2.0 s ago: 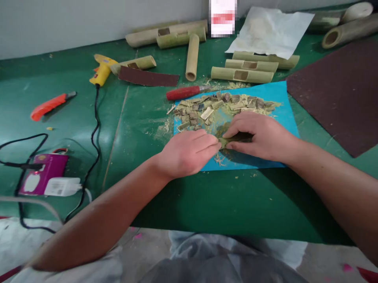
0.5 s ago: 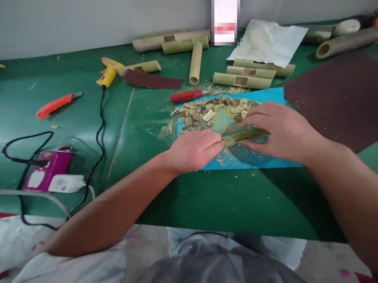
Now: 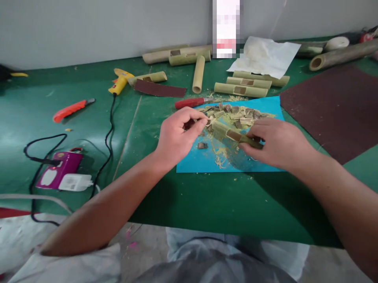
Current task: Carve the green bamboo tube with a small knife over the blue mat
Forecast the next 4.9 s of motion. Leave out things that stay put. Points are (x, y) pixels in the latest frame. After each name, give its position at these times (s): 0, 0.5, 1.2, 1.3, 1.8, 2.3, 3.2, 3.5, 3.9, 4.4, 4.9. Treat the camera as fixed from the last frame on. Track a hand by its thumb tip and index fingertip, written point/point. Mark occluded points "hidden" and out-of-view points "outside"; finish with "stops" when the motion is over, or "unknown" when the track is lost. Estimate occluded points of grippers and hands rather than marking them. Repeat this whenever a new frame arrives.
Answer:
small knife blade: (208, 121) (210, 124) (213, 130) (213, 130) (215, 129) hidden hidden hidden hidden hidden hidden
left hand: (206, 121)/(208, 124) (214, 123)/(216, 124) (214, 131)/(218, 126) (213, 131)/(218, 126) (216, 132)/(218, 126) (221, 131)/(221, 131) (220, 130)/(220, 132) (219, 130)/(220, 131) (221, 133)/(223, 133) (222, 131)/(222, 132) (221, 130)/(222, 130)
right hand: (242, 144)/(251, 146) (235, 151)/(243, 151) (234, 151)/(242, 153) (234, 151)/(243, 153) (234, 150)/(242, 152) (234, 150)/(242, 152) (234, 151)/(242, 153) (234, 151)/(242, 153) (235, 151)/(242, 151) stops

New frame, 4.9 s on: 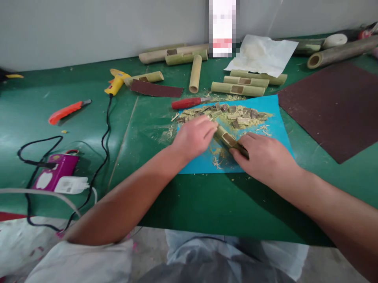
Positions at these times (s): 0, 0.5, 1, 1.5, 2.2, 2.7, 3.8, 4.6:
left hand: (218, 130)/(219, 130) (217, 130)/(218, 132) (219, 132)/(220, 133) (214, 127)/(216, 127) (221, 134)/(222, 133) (215, 128)/(217, 127) (215, 128)/(218, 128) (226, 142)/(224, 144)

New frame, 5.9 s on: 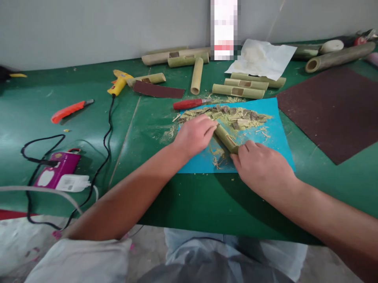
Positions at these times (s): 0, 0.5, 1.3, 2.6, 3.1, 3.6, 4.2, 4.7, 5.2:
left hand: (220, 134)/(221, 134) (219, 133)/(221, 133) (219, 132)/(222, 132) (221, 134)/(222, 137) (219, 132)/(220, 135) (220, 136)/(222, 136) (220, 134)/(222, 135) (225, 138)/(224, 141) (225, 140)/(224, 142)

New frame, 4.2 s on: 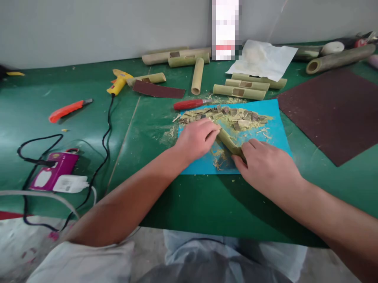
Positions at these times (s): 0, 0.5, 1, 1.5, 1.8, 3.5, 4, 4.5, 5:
left hand: (221, 134)/(223, 135) (227, 138)/(225, 142) (226, 141)/(225, 143) (229, 142)/(227, 145) (230, 143)/(227, 147) (227, 141)/(226, 143) (224, 136)/(225, 137) (226, 138)/(226, 139) (221, 133)/(223, 133)

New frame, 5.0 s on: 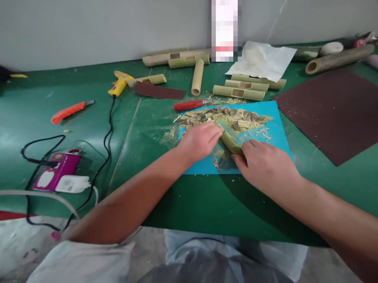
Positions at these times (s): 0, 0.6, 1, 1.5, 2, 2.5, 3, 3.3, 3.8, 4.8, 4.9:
left hand: (220, 133)/(222, 132) (220, 133)/(223, 133) (223, 136)/(226, 136) (223, 137)/(224, 137) (223, 137)/(224, 136) (224, 138)/(225, 137) (224, 138)/(225, 137) (225, 139)/(226, 138) (222, 138)/(224, 136) (226, 143)/(226, 143) (224, 138)/(224, 138)

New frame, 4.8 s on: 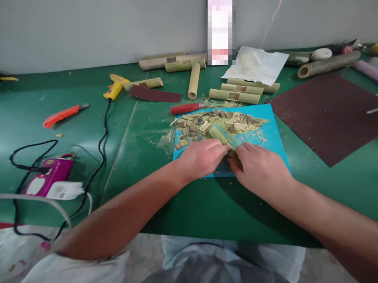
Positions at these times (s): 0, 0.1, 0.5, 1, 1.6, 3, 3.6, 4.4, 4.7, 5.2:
left hand: (223, 145)/(223, 145) (221, 141)/(221, 140) (222, 145)/(222, 146) (220, 142)/(221, 141) (223, 144)/(221, 146) (220, 141)/(222, 141) (221, 141)/(224, 141) (221, 141)/(224, 141) (218, 139)/(222, 138) (218, 139)/(221, 138)

